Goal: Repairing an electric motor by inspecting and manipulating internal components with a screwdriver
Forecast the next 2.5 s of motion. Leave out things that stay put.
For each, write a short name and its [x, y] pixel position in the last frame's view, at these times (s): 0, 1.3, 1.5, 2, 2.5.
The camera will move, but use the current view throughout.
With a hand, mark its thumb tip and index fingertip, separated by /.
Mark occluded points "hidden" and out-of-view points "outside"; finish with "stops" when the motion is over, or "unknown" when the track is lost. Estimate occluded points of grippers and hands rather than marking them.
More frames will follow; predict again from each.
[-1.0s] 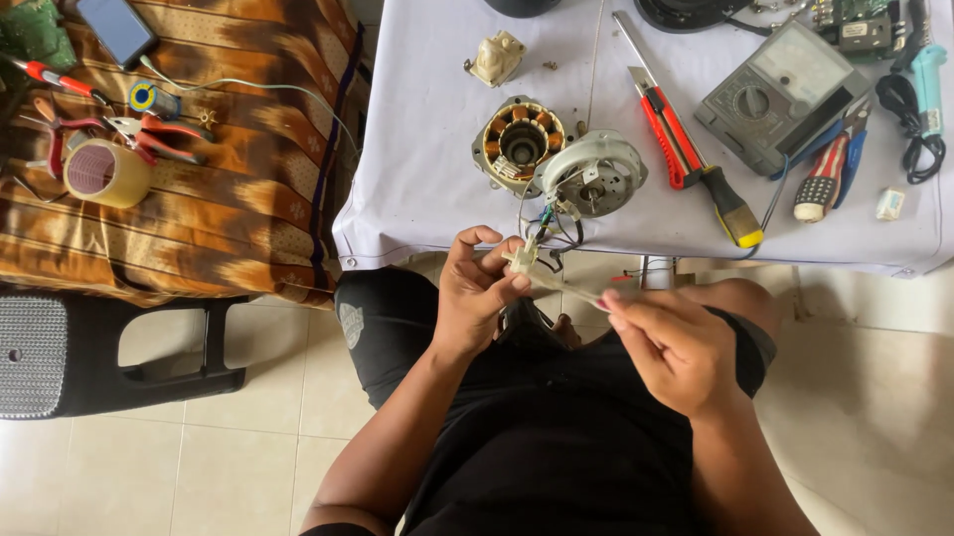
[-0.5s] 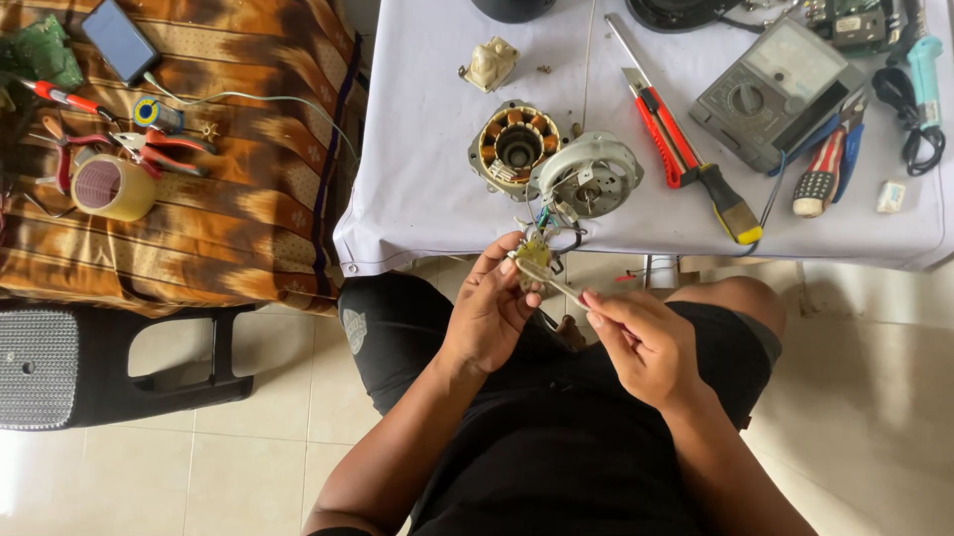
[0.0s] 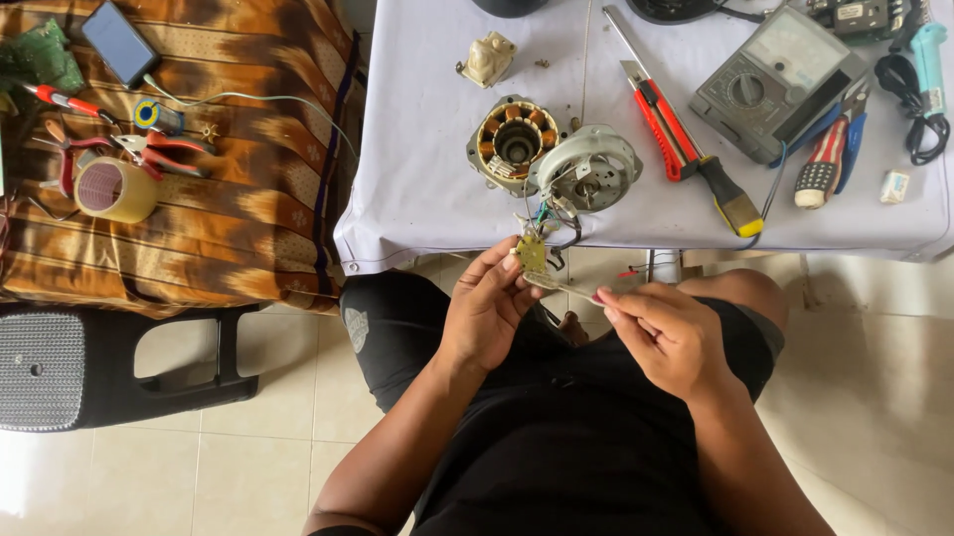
left hand: [510, 263]/[515, 242] [534, 259]/[521, 243] [539, 268]/[518, 215] [539, 273]/[524, 226] [540, 270]/[526, 238]

